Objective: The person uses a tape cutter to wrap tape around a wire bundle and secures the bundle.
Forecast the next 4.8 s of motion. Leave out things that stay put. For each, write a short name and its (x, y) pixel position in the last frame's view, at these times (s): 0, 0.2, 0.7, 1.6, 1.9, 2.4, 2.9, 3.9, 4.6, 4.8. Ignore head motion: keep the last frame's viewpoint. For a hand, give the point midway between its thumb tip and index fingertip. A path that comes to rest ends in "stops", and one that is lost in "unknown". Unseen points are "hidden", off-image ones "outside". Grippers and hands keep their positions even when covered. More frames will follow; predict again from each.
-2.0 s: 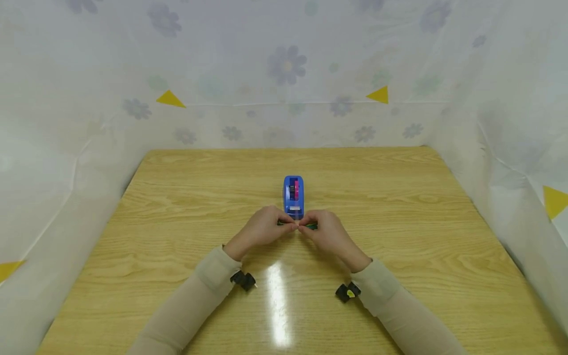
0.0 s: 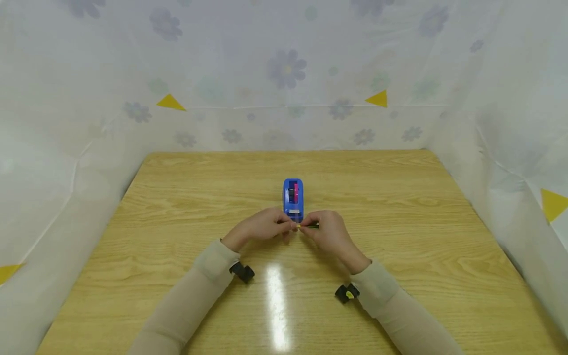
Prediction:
left hand: (296, 231) (298, 232) (299, 228) (296, 227) (296, 228) (297, 227) (296, 226) (297, 223) stops

